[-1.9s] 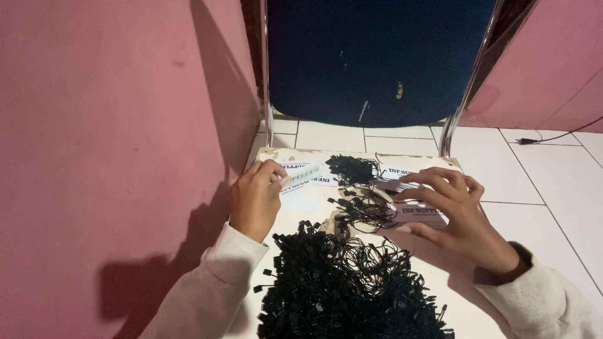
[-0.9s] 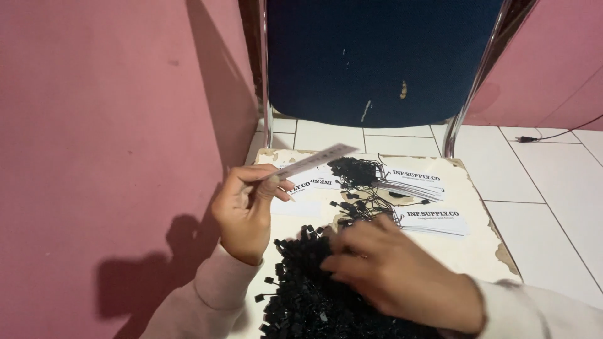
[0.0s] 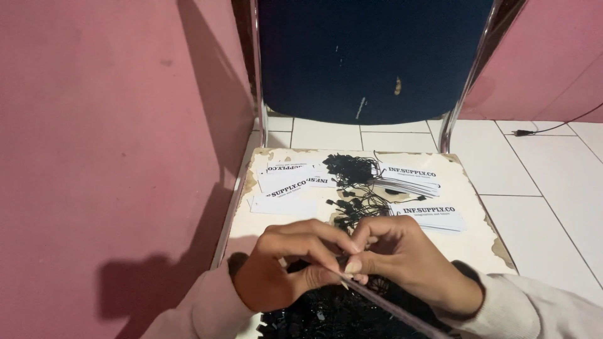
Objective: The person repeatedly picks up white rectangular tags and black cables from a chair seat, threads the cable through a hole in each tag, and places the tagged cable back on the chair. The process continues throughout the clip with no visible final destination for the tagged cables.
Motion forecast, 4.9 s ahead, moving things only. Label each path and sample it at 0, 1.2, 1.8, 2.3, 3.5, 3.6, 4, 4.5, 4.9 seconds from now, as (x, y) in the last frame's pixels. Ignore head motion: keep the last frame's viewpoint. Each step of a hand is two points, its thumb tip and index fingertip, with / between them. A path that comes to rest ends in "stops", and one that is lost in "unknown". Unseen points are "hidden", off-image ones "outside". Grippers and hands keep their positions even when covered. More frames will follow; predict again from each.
white printed hang tag: (394, 308) (322, 183) (370, 232) (360, 234) (363, 222) (395, 198) (423, 215) stops
thin black cable loop: (345, 264) (311, 219) (335, 228) (341, 222) (330, 215) (340, 200) (363, 202) (368, 204) (363, 209)
left hand: (342, 276)/(340, 273) (298, 199)/(302, 191) (329, 227)/(336, 216) (333, 227)/(344, 231) (301, 205)/(313, 217) (289, 195)/(301, 202) (333, 200)/(334, 202) (337, 203)/(342, 200) (333, 256)/(359, 248)
right hand: (345, 266)/(352, 262) outside (356, 249)/(345, 238) (358, 238)/(355, 238) (386, 220)/(361, 212) (416, 197)/(387, 193) (418, 229)/(403, 204) (409, 229)/(396, 210) (411, 227)/(395, 202)

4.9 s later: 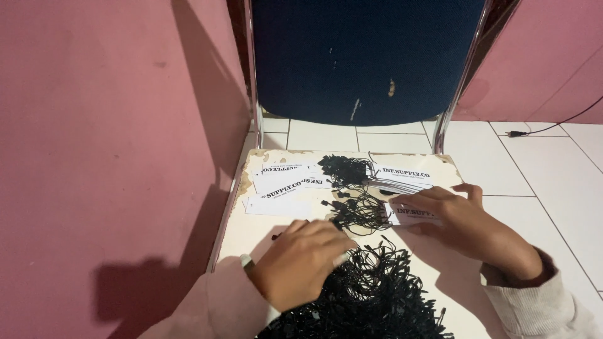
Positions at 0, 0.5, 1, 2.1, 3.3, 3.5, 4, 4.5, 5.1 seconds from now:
white printed hang tag: (281, 192) (281, 192) hidden (301, 172) (301, 165) (297, 168) stops
left hand: (331, 258)/(357, 250) (340, 289)/(340, 281) (292, 186)/(295, 168) (286, 181)/(287, 177) (293, 193)/(298, 174) (293, 191)/(299, 172) (293, 190)/(285, 191) (296, 185)/(298, 186) (302, 186)/(301, 185)
right hand: (408, 229)/(392, 203) (369, 288)/(349, 262) (370, 256)/(359, 245) (367, 237)/(358, 233) (365, 238)/(359, 236) (368, 236)/(360, 233) (368, 243)/(362, 241) (362, 239)/(361, 244) (350, 250)/(341, 242)

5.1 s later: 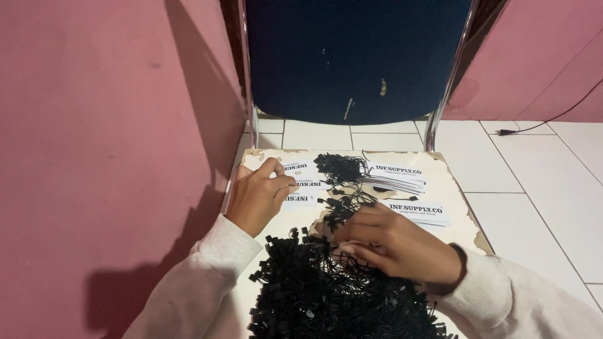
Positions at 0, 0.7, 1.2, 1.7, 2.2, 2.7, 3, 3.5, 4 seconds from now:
white printed hang tag: (303, 186) (300, 189) (299, 194) (300, 193) (300, 172) (314, 303) (316, 315) (281, 286) (202, 198)
thin black cable loop: hidden hidden hidden hidden hidden (326, 281) (330, 287) (318, 281) (264, 230)
left hand: (296, 188)/(295, 187) (299, 199)/(295, 190) (297, 198)/(298, 183) (299, 202)/(299, 185) (289, 180)/(298, 160) (326, 292)/(312, 289) (341, 299)/(321, 293) (311, 254)/(292, 263) (224, 182)/(229, 213)
right hand: (343, 252)/(335, 244) (330, 308)/(319, 308) (330, 295)/(323, 295) (327, 313)/(326, 307) (334, 304)/(326, 304) (336, 286)/(328, 292) (334, 288)/(331, 294) (328, 321)/(326, 320) (328, 318)/(327, 321)

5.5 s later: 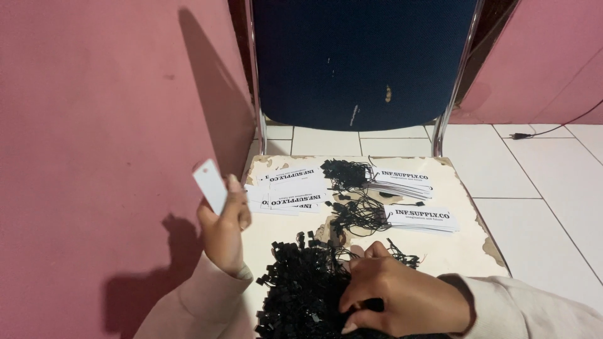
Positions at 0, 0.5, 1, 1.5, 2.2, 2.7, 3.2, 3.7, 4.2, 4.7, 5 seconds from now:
white printed hang tag: (214, 190) (329, 268) (302, 201) (306, 211) (323, 235) (328, 237) (336, 247) (343, 256) (344, 275) (348, 245) (345, 305)
thin black cable loop: hidden hidden (388, 242) (389, 238) (358, 237) (360, 241) (367, 246) (368, 251) (360, 252) (352, 254) (347, 254)
left hand: (236, 180)/(240, 199) (312, 274)/(336, 262) (294, 211)/(286, 204) (305, 215)/(305, 214) (319, 242)/(320, 233) (316, 242)/(320, 230) (319, 247)/(323, 230) (332, 263)/(337, 239) (334, 279)/(340, 250) (317, 217)/(315, 209) (323, 232)/(327, 228)
right hand: (344, 332)/(345, 321) (350, 274)/(345, 280) (389, 254)/(376, 223) (414, 238)/(397, 223) (376, 247)/(356, 231) (368, 256)/(363, 254) (368, 253)/(370, 268) (369, 256)/(374, 248) (370, 283)/(360, 276) (387, 283)/(391, 267) (393, 273)/(371, 270)

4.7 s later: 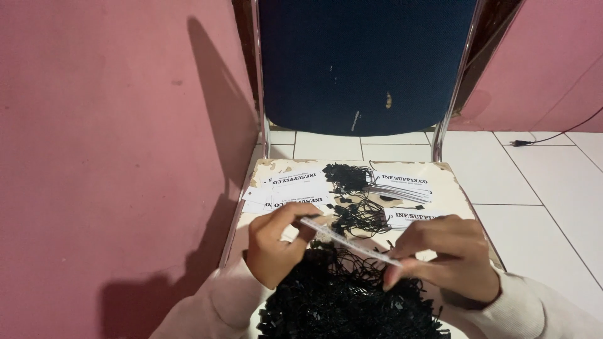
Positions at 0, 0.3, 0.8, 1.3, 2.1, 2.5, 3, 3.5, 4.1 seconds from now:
white printed hang tag: (351, 243) (348, 301) (354, 302) (347, 298) (423, 230) (410, 230) (425, 228) stops
white printed hang tag: (295, 201) (295, 201) (295, 201) (295, 201) (295, 201) (295, 201) (295, 201) (288, 201) (293, 176)
thin black cable loop: (354, 253) (350, 253) (359, 260) (347, 245) (365, 205) (361, 220) hidden hidden hidden
left hand: (320, 217)/(318, 210) (326, 231)/(329, 228) (356, 258)/(360, 248) (346, 245)/(351, 243) (339, 194)/(337, 199) (334, 221)/(338, 217) (295, 206)/(285, 198) (286, 196)/(281, 188) (291, 184)/(285, 186)
right hand: (389, 281)/(392, 267) (394, 271)/(373, 269) (369, 256)/(358, 246) (373, 259)/(359, 214) (409, 230)/(405, 214) (402, 225)/(391, 217) (372, 230)/(368, 221) (358, 231)/(357, 233) (358, 236)/(349, 238)

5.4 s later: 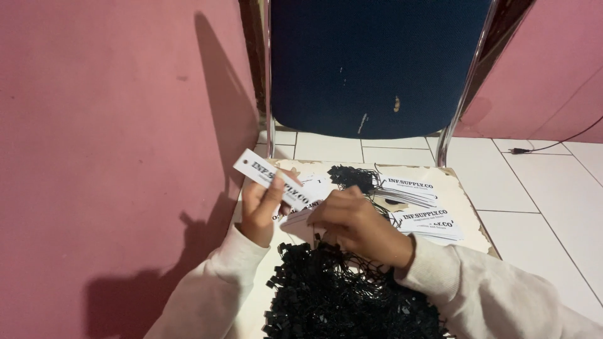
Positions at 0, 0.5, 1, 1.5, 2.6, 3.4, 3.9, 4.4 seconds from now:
white printed hang tag: (273, 180) (309, 233) (272, 182) (280, 190) (348, 221) (356, 227) (379, 209) (375, 240)
thin black cable loop: hidden (320, 220) (310, 224) (312, 227) (340, 219) (340, 221) (328, 222) (343, 219)
left hand: (277, 179)/(297, 188) (303, 236)/(313, 257) (276, 181)/(294, 190) (298, 192)/(299, 192) (332, 236)/(328, 236) (334, 237)/(334, 242) (323, 227)/(332, 213) (322, 221)/(332, 207)
right hand: (317, 224)/(312, 229) (331, 214)/(327, 223) (314, 249)/(308, 262) (350, 299)/(366, 308) (342, 229)/(342, 233) (344, 228)/(347, 224) (375, 206)/(378, 200) (354, 229)/(355, 226)

